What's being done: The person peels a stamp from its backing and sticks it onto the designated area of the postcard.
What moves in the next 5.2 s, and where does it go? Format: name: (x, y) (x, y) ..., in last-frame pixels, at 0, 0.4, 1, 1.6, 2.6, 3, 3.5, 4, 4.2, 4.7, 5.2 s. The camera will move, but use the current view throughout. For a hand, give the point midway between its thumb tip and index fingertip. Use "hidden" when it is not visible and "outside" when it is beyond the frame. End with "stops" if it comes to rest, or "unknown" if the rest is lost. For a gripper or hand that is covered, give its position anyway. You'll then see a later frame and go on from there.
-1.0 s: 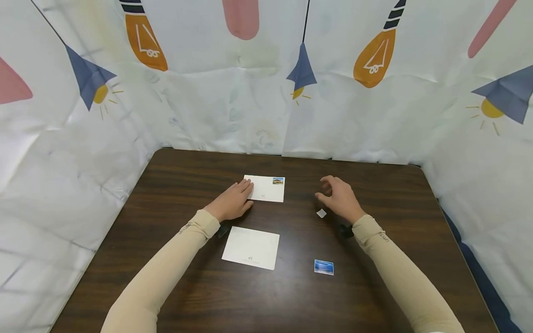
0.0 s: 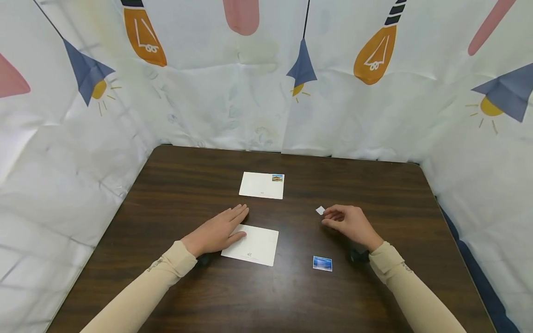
blue picture stamp: (322, 264) (322, 264) (322, 264) (323, 263) (322, 263) (320, 260) (319, 255) (319, 244) (318, 239) (315, 230) (313, 221)
left hand: (237, 224) (233, 239) stops
right hand: (316, 222) (315, 239) (317, 261) (318, 267) (316, 263) (315, 262) (315, 256) (314, 243) (313, 238) (312, 228) (310, 219)

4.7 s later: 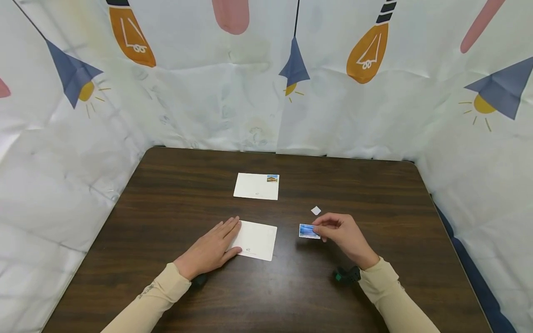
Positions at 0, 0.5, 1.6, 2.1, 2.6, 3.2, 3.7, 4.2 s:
blue picture stamp: (310, 231) (307, 222) (297, 221) stops
left hand: (231, 239) (243, 230) (278, 221) (281, 224) stops
right hand: (306, 230) (304, 221) (292, 219) (290, 222) (292, 219) (302, 223) (298, 230) (297, 232)

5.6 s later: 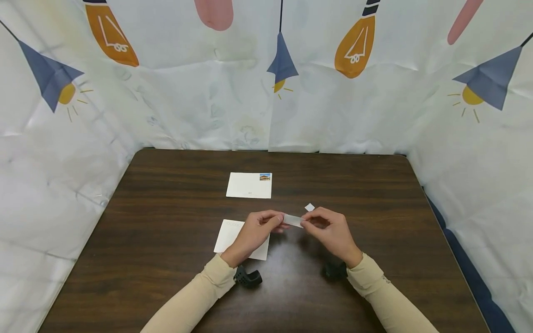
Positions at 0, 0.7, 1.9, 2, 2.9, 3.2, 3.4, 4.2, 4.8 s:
right hand: (295, 224) (294, 225) (289, 226) stops

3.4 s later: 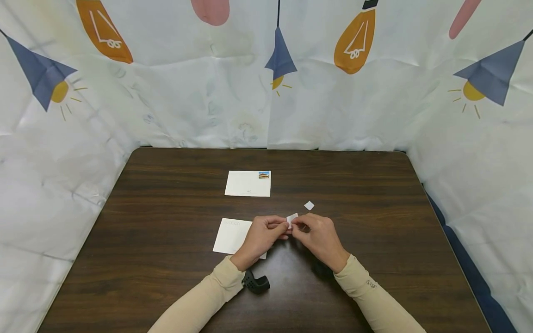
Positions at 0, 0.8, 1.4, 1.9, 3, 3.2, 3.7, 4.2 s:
white stamp backing paper: (291, 221) (290, 222) (290, 222) (292, 221) (300, 215) (305, 214) (307, 214) (312, 213)
right hand: (286, 227) (284, 227) (286, 225) (288, 224) (296, 217) (299, 216) (306, 214) (311, 213)

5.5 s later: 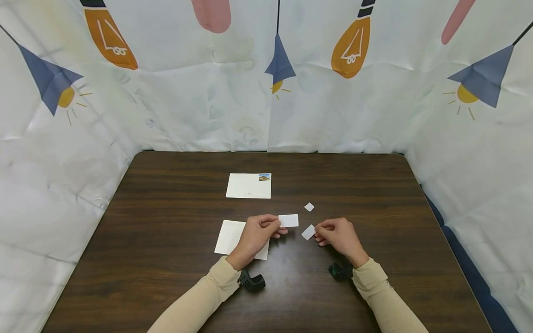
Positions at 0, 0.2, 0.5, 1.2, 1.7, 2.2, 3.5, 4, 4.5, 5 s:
blue picture stamp: (288, 220) (288, 220) (288, 221) (289, 223) (289, 226) (288, 227) (279, 223) (276, 218) (271, 220) (264, 225)
left hand: (275, 224) (275, 224) (275, 224) (274, 226) (274, 228) (274, 231) (253, 225) (241, 228) (230, 237) (228, 242)
right hand: (308, 232) (310, 233) (310, 232) (299, 230) (292, 231) (289, 235) (282, 230) (276, 225) (271, 224) (263, 226)

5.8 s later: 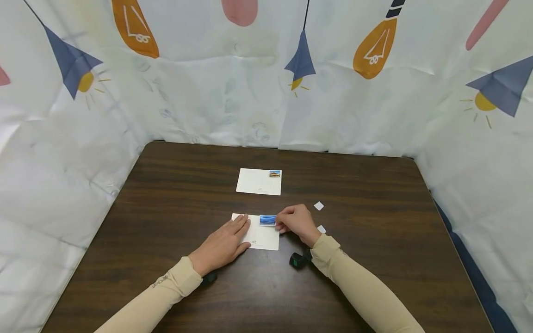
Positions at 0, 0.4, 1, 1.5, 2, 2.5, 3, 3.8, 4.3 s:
right hand: (267, 222) (266, 222) (268, 223) (268, 222) (268, 222) (268, 223) (270, 214) (250, 235) (251, 243)

